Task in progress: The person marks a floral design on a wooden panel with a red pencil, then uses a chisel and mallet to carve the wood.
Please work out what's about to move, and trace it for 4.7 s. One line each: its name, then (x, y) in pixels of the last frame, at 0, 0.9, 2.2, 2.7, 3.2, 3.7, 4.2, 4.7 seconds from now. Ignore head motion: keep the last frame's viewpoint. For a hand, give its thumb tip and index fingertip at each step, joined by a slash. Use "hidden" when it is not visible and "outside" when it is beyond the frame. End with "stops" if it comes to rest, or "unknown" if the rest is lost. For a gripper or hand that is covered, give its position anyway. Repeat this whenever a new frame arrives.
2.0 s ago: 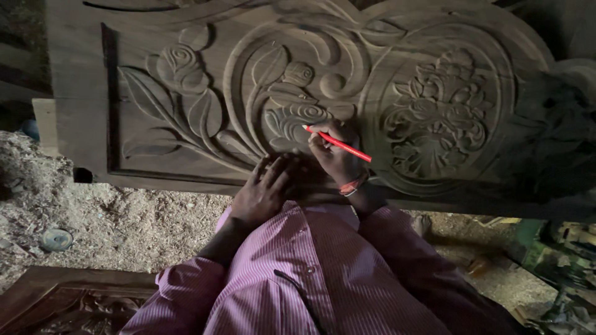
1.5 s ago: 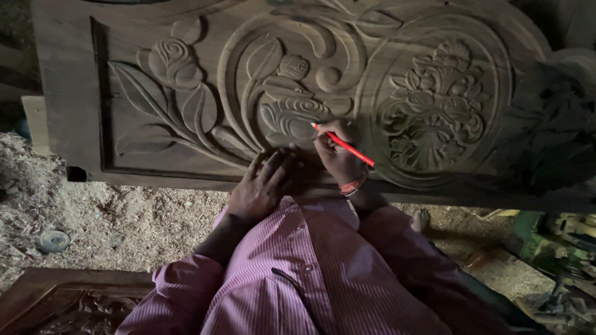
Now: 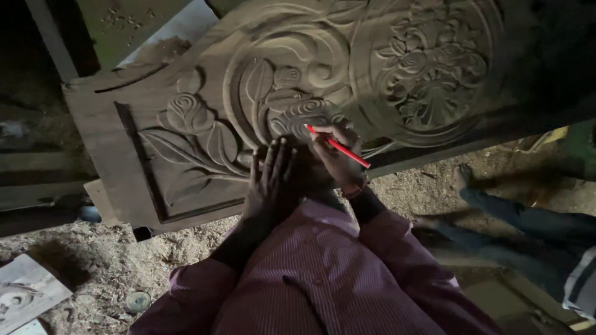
red pencil: (337, 146) (332, 140) (362, 127) (360, 132) (367, 130) (371, 132) (361, 136) (373, 137)
right hand: (317, 136)/(314, 128) (305, 136)/(308, 134) (337, 123)/(337, 115) (334, 125)/(335, 116) (345, 120)/(345, 114) (343, 124)/(342, 122) (339, 126)/(335, 125) (344, 127)/(345, 125)

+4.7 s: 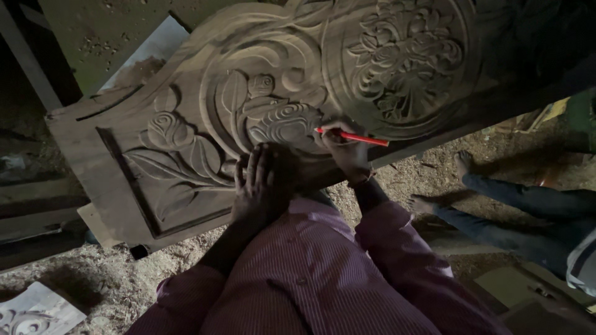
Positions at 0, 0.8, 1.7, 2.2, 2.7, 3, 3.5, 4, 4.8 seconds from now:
red pencil: (352, 137) (344, 138) (341, 143) (340, 120) (338, 126) (337, 130) (344, 117) (343, 111) (333, 111)
left hand: (290, 193)/(274, 152) (303, 162)/(281, 126) (308, 162)/(279, 124) stops
right hand: (322, 132)/(323, 129) (320, 131)/(321, 124) (314, 136)/(313, 132) (314, 118)/(313, 110) (313, 121)/(312, 114) (312, 128)/(311, 123) (317, 115)/(316, 109) (315, 113)/(314, 107) (308, 111)/(305, 105)

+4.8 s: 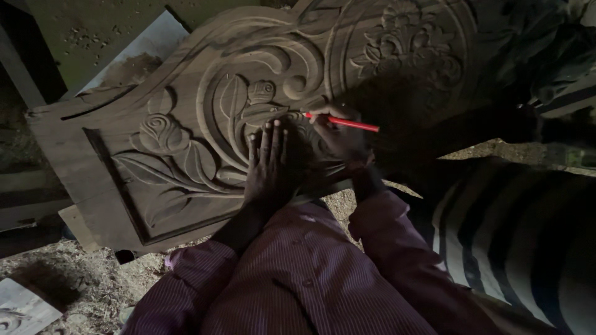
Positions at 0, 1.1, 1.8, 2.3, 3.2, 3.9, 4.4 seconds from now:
red pencil: (341, 122) (343, 123) (349, 122) (350, 119) (357, 105) (342, 84) (342, 87)
left hand: (308, 171)/(283, 129) (306, 171)/(285, 128) (308, 168)/(285, 127) (295, 163)/(288, 131) stops
right hand: (316, 120)/(313, 113) (317, 121)/(315, 115) (320, 119)/(317, 116) (323, 111)/(319, 103) (332, 106)/(328, 102) (315, 87)/(312, 83) (313, 88)/(311, 84)

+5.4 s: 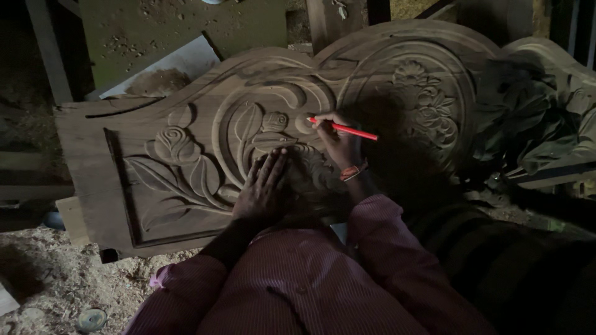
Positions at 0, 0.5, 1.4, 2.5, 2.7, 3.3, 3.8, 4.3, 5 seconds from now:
red pencil: (343, 128) (344, 130) (342, 136) (344, 124) (349, 126) (342, 119) (338, 116) (330, 126) (334, 147)
right hand: (319, 123)/(316, 121) (318, 126)/(316, 121) (316, 131)/(315, 129) (319, 121)/(317, 118) (323, 122)/(323, 120) (316, 116)/(315, 114) (312, 116)/(310, 116) (302, 128)/(304, 127) (311, 140)/(312, 137)

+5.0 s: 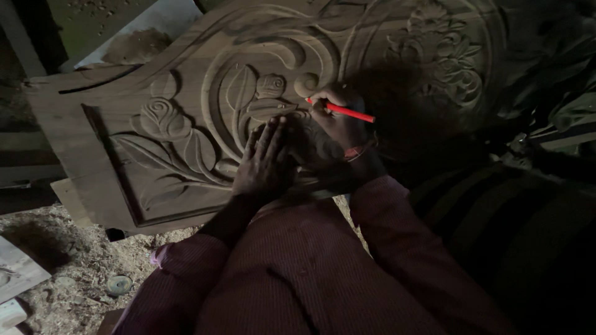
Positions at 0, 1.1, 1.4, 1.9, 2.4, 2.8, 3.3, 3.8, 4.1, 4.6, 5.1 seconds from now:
red pencil: (341, 110) (336, 131) (280, 88) (246, 79) (258, 92) (259, 86) (265, 87) (275, 91) (281, 91) (285, 63) (279, 86)
left hand: (297, 162)/(289, 128) (309, 142)/(308, 129) (305, 104)/(301, 101) (278, 74)/(279, 69) (274, 76)/(276, 72) (275, 71)/(276, 75) (284, 70)/(287, 73) (296, 78)/(295, 79) (305, 84)/(302, 87) (310, 77)/(302, 81) (297, 75)/(300, 77)
right hand: (314, 104)/(315, 101) (315, 134)/(317, 126) (350, 113)/(351, 97) (344, 97)/(345, 85) (343, 93)/(344, 84) (340, 95)/(344, 87) (350, 93)/(351, 84) (345, 95)/(350, 86) (352, 96)/(357, 89) (374, 103)/(372, 94) (348, 44)/(347, 38)

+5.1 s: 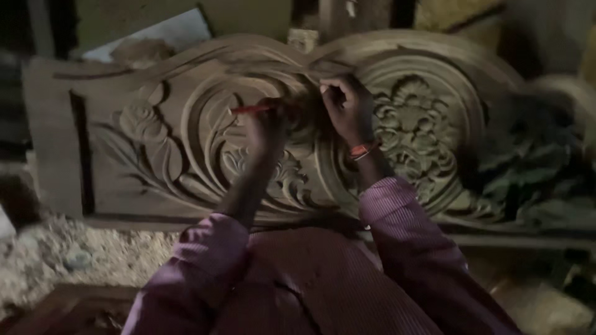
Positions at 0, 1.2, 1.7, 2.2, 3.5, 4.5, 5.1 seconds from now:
red pencil: (263, 108) (218, 79) (218, 120) (214, 119) (250, 113) hidden (296, 103)
left hand: (281, 102)/(284, 104) (243, 65)/(249, 68) (226, 105)/(235, 102) (217, 102)/(223, 102) (259, 95)/(263, 95) (271, 118)/(266, 123) (292, 139)/(267, 111)
right hand: (327, 84)/(327, 79) (328, 83)/(327, 77) (324, 81)/(323, 76) (325, 83)/(325, 79) (325, 79)/(325, 75) (298, 112)/(293, 101) (281, 104)/(279, 95)

